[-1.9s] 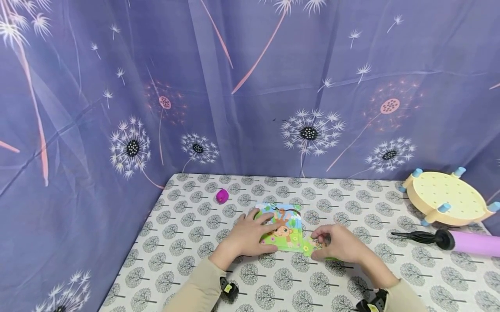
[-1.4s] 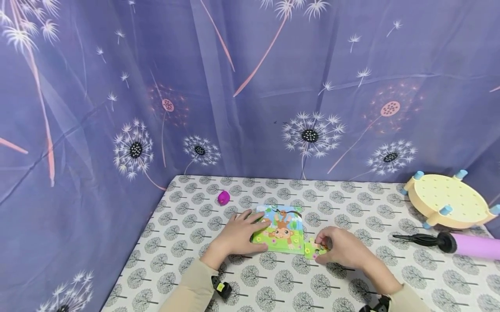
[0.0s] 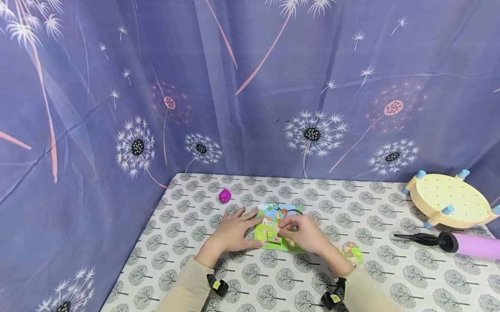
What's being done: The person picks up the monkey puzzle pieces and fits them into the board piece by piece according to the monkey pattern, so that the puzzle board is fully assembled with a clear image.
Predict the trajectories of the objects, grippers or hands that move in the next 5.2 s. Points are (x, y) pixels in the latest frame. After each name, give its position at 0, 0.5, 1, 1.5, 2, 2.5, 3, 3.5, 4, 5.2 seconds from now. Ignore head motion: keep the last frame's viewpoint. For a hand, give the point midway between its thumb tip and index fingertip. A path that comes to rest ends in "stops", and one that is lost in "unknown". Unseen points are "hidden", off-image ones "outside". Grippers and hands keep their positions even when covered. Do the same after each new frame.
green puzzle piece with yellow flower: (273, 235) (263, 235) (262, 240) (262, 240) hidden hidden hidden hidden hidden hidden
green puzzle piece with pink flower: (334, 254) (334, 254) (334, 254) (334, 254) (334, 254) (334, 252) (334, 252) (332, 253) (314, 240) (277, 238)
right hand: (281, 231) (271, 233) (276, 233) (304, 234) (332, 248) (336, 256) (336, 255) (338, 251) (321, 237) (284, 232)

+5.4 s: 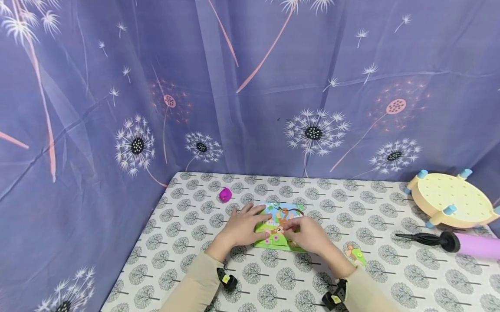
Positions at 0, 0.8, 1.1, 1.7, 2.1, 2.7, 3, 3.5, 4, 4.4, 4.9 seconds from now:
green and orange puzzle piece: (355, 253) (355, 253) (355, 253) (356, 254) (357, 256) (356, 258) (350, 252) (323, 237) (299, 238) stops
right hand: (285, 233) (318, 233) (339, 238) (357, 259) (360, 263) (362, 258) (358, 249) (331, 235) (309, 235) (302, 235) (302, 235)

